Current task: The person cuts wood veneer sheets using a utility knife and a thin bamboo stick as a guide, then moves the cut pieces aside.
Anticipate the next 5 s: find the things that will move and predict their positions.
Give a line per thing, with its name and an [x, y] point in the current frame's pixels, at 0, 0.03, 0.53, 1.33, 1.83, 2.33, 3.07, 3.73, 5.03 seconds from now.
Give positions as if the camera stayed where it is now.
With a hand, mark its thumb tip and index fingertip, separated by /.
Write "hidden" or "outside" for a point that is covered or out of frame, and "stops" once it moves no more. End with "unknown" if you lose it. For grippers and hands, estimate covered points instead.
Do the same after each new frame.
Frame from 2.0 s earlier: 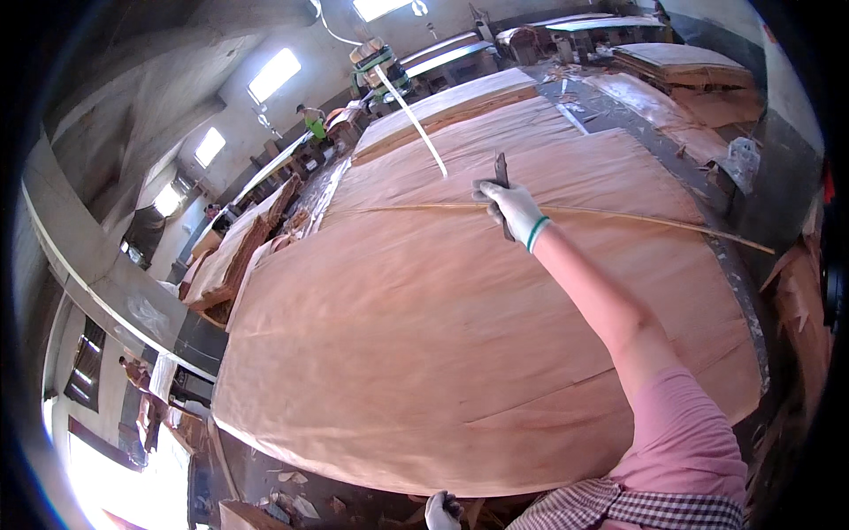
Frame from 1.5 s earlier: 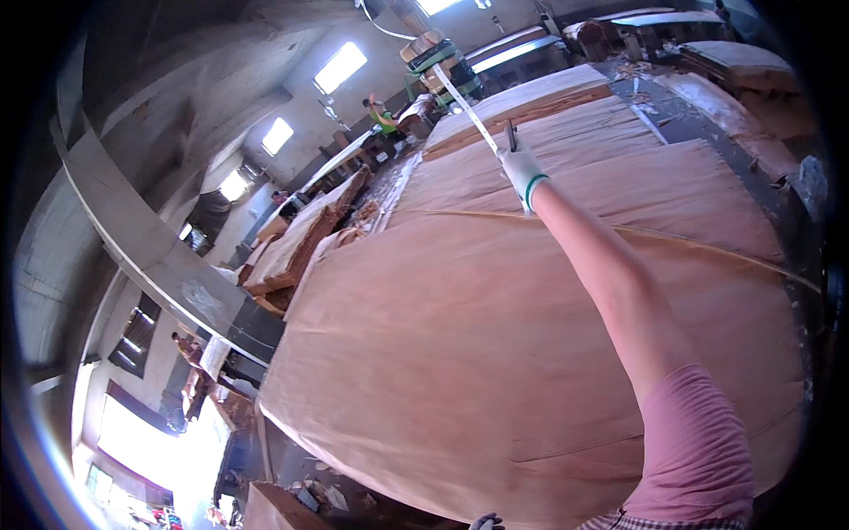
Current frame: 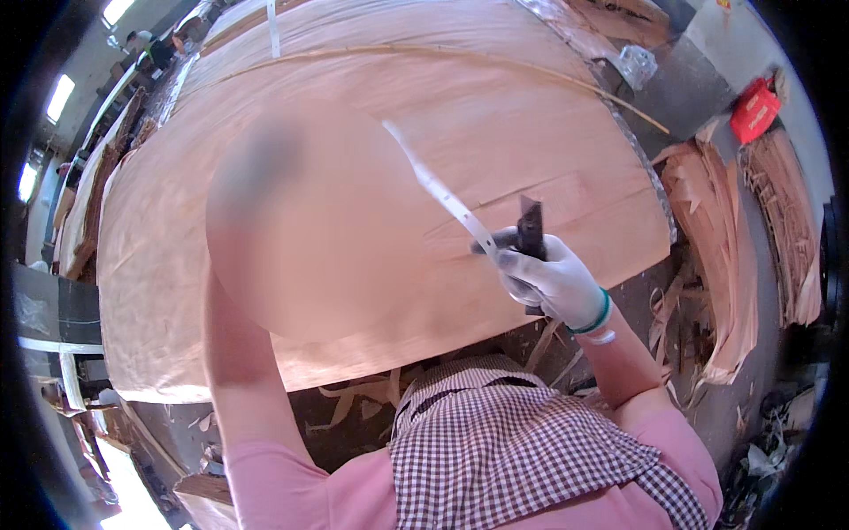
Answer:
dark utility knife: [531, 241] [529, 243] [492, 341] [449, 316] [446, 315] [526, 275] [590, 226] [606, 202] [674, 185]
white tape strip: [454, 205] [466, 224] [436, 329] [413, 296] [418, 303] [500, 256] [570, 208] [593, 198] [662, 197]
left hand: [278, 121]/[292, 127] [303, 147]/[319, 159] [387, 289]/[398, 282] [386, 265]/[386, 247] [390, 267]/[386, 251] [440, 269]/[427, 240] [511, 249]/[511, 224] [551, 204]/[550, 182] [665, 227]/[644, 224]
right hand: [502, 255]/[482, 258] [501, 259]/[481, 260] [478, 359]/[465, 355] [433, 324]/[426, 325] [436, 329]/[434, 327] [511, 283]/[510, 287] [581, 230]/[578, 235] [604, 207]/[604, 211] [678, 191]/[673, 190]

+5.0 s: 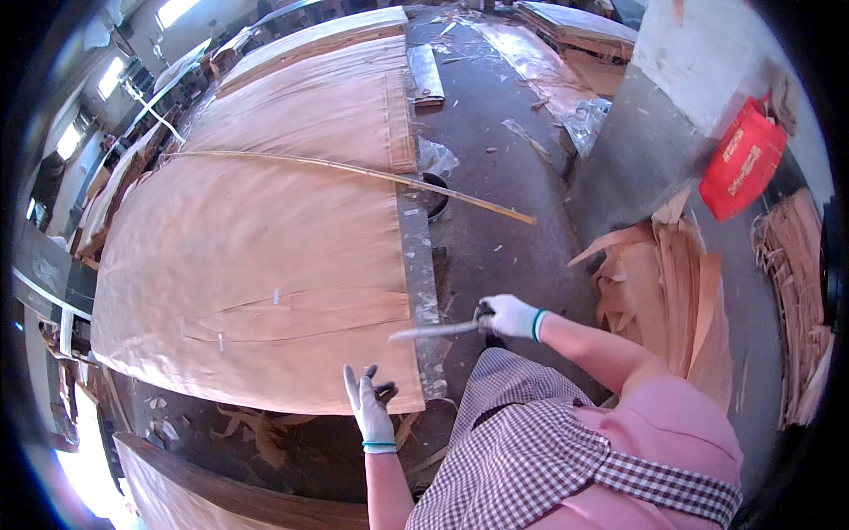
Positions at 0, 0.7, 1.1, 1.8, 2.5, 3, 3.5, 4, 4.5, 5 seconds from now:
dark utility knife: [483, 313] [473, 223] [435, 199] [467, 232] [381, 295] [385, 281] [391, 278] [325, 301] [355, 270] [471, 176]
thin bamboo stick: [358, 170] [358, 170] [358, 170] [358, 170] [358, 170] [358, 170] [358, 170] [358, 170] [358, 170] [321, 166]
white tape strip: [435, 331] hidden hidden hidden [390, 325] [395, 309] [393, 319] [390, 310] [390, 310] hidden
left hand: [367, 379]/[351, 366] [484, 236]/[455, 226] [457, 226]/[426, 212] [487, 243]/[479, 240] [400, 353]/[381, 375] [413, 322]/[390, 338] [419, 288]/[395, 292] [360, 328]/[329, 350] [357, 326]/[332, 332] [383, 300]/[353, 301]
right hand: [482, 323]/[482, 320] [478, 224]/[472, 228] [440, 203]/[435, 197] [472, 232]/[461, 235] [397, 302]/[399, 299] [398, 288]/[399, 284] [402, 284]/[401, 279] [330, 319]/[340, 313] [357, 276]/[361, 273] [473, 182]/[470, 173]

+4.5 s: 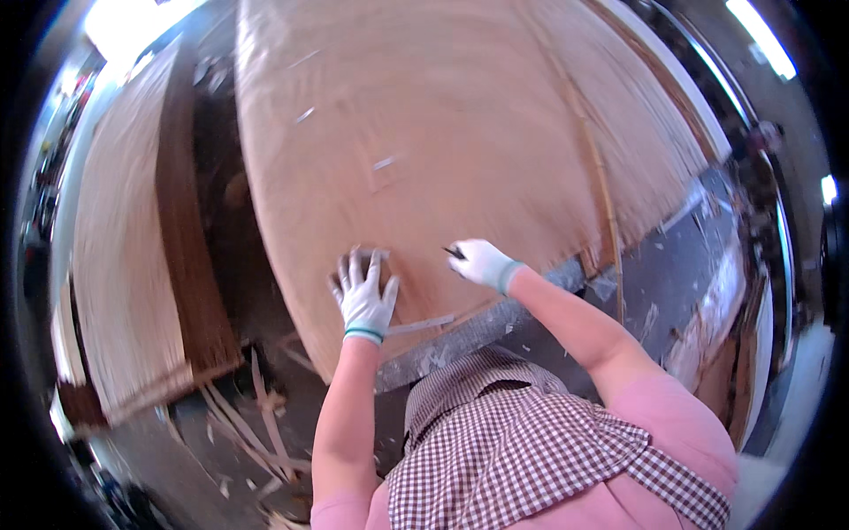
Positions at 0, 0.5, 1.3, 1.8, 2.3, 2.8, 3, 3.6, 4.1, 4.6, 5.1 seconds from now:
dark utility knife: [456, 253] [598, 332] [650, 359] [692, 274] [699, 265] [664, 286] [654, 274] [516, 393] [357, 455] [300, 387] [209, 394]
thin bamboo stick: [593, 152] [612, 143] [672, 200] [711, 157] [701, 141] [688, 245] [676, 264] [509, 362] outside hidden hidden
large veneer sheet with narrow cracks: [418, 152] [418, 152] [418, 152] [418, 152] [466, 75] [484, 73] [500, 88] [364, 137] [220, 217] [156, 277] [120, 270]
narrow veneer scrap strip: hidden hidden hidden hidden hidden hidden hidden hidden hidden [291, 301] [199, 306]
left hand: [393, 282]/[374, 255] [434, 299]/[420, 264] [600, 250]/[600, 235] [656, 201]/[652, 181] [655, 159]/[646, 157] [696, 171]/[689, 174] [702, 212]/[695, 185] [478, 322]/[474, 313] [235, 506]/[225, 493] [150, 519]/[140, 505] [99, 467]/[94, 457]
right hand: [450, 261]/[456, 259] [593, 338]/[601, 329] [642, 360]/[638, 362] [691, 282]/[686, 279] [695, 266]/[694, 267] [662, 290]/[658, 289] [651, 282]/[649, 282] [511, 419]/[500, 401] [355, 464]/[366, 448] [302, 373]/[298, 383] [202, 363]/[205, 375]

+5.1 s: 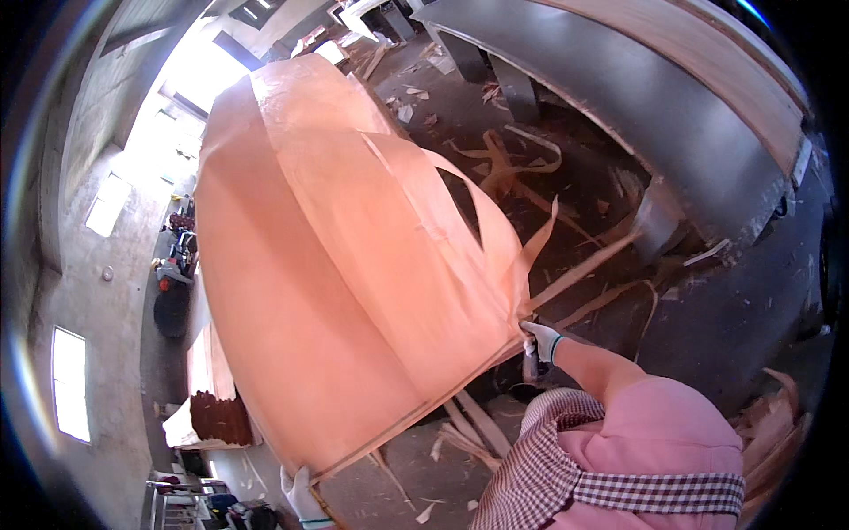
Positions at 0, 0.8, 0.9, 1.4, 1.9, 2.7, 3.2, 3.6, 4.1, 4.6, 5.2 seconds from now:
dark utility knife: [529, 352] [474, 375] hidden hidden hidden [510, 359] [503, 337] [497, 333] [494, 319] [503, 332] [512, 346]
thin bamboo stick: hidden [304, 438] [308, 438] [310, 435] [314, 438] hidden hidden hidden hidden hidden [327, 436]
large veneer sheet with narrow cracks: [352, 258] [391, 269] [392, 269] [412, 278] [424, 276] [390, 265] [387, 259] [390, 256] [389, 252] [407, 289] [418, 309]
narrow veneer scrap strip: [528, 252] [455, 330] [455, 330] [466, 355] [568, 404] hidden hidden hidden hidden hidden hidden
left hand: [304, 468]/[293, 454] [296, 395]/[293, 386] [299, 396]/[296, 388] [309, 400]/[309, 399] [311, 402]/[313, 404] [326, 422]/[326, 420] [325, 409]/[326, 410] [320, 398]/[321, 404] [310, 389]/[310, 393] [308, 403]/[307, 401] [324, 406]/[318, 403]
right hand: [526, 316]/[529, 329] [463, 377]/[467, 367] [452, 390]/[459, 374] [487, 333]/[487, 326] [539, 412]/[546, 413] [498, 351]/[509, 345] [491, 329]/[501, 323] [486, 328]/[497, 320] [484, 315]/[493, 311] [485, 325]/[486, 329] [512, 332]/[512, 335]

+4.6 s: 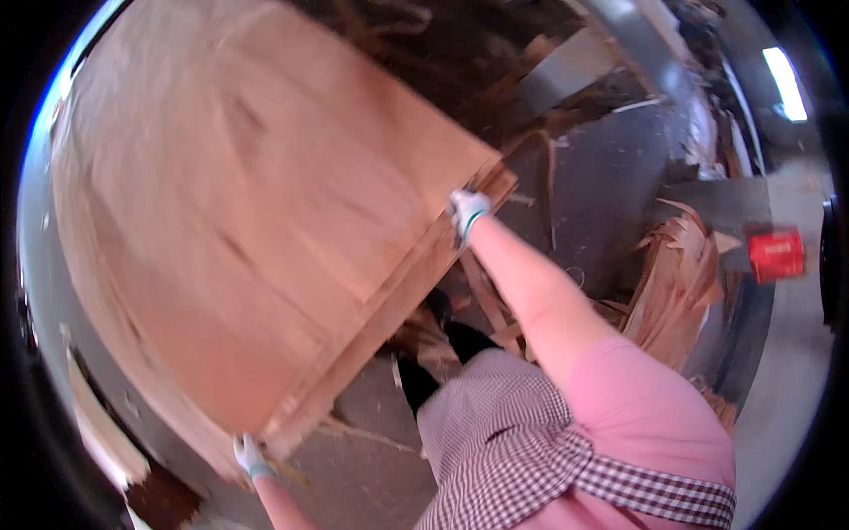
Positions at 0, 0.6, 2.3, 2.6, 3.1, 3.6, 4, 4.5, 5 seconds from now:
dark utility knife: [483, 192] [488, 209] [349, 344] [435, 356] [599, 258] [683, 190] [714, 160] [713, 121] [714, 112]
thin bamboo stick: hidden [304, 453] [171, 312] [184, 291] [537, 170] [657, 52] [694, 55] [690, 40] [669, 24]
large veneer sheet with narrow cracks: [265, 199] [285, 227] outside stops
large veneer sheet with a long split: outside outside outside outside outside outside outside outside [587, 2]
left hand: [245, 429]/[238, 425] [267, 417]/[254, 418] [276, 453]/[267, 466] [354, 410]/[356, 406] [570, 275]/[571, 286] [660, 109]/[657, 106] [691, 88]/[690, 91] [687, 58]/[685, 59] [669, 41]/[666, 46]
right hand: [453, 190]/[455, 196] [485, 192]/[484, 196] [353, 351]/[347, 337] [430, 372]/[426, 360] [633, 305]/[619, 289] [697, 197]/[695, 194] [714, 159]/[711, 155] [713, 121]/[709, 121] [712, 111]/[711, 111]

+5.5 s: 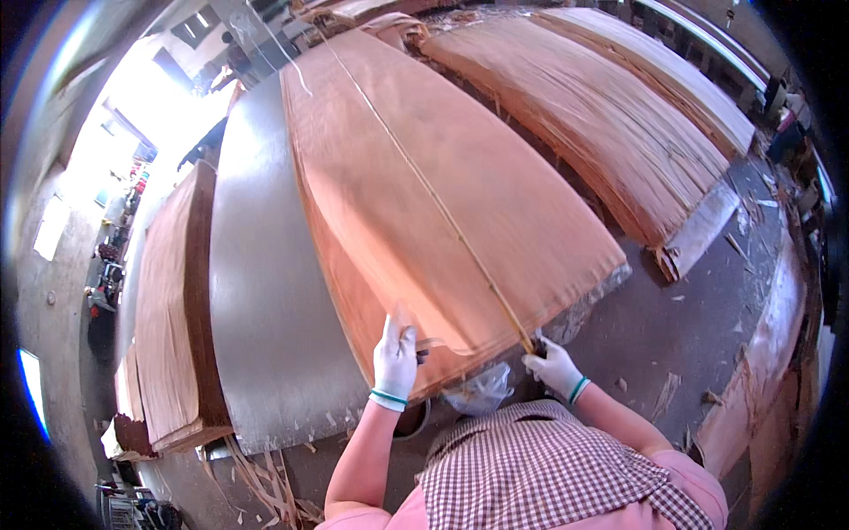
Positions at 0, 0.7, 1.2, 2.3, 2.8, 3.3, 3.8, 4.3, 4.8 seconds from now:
dark utility knife: [537, 346] [569, 308] hidden [409, 478] [336, 434] [120, 505] [115, 484] [327, 391] [315, 389]
thin bamboo stick: [424, 185] [561, 322] [510, 291] [327, 481] [299, 466] [280, 454] [286, 454] [271, 434] hidden
large veneer sheet with a long split: [424, 199] [451, 151] [439, 181] [410, 232] [377, 230] [353, 242] [355, 242] [334, 226] [352, 222]
left hand: [415, 329]/[411, 312] [580, 213]/[570, 211] [490, 186]/[492, 189] [283, 385]/[281, 366] [257, 391]/[253, 373] [250, 384]/[249, 370] [252, 381]/[253, 372] [249, 376]/[247, 366] [286, 422]/[270, 395]
right hand: [525, 359]/[525, 352] [554, 319]/[551, 332] [615, 257]/[599, 270] [391, 475]/[387, 467] [319, 442]/[315, 431] unknown

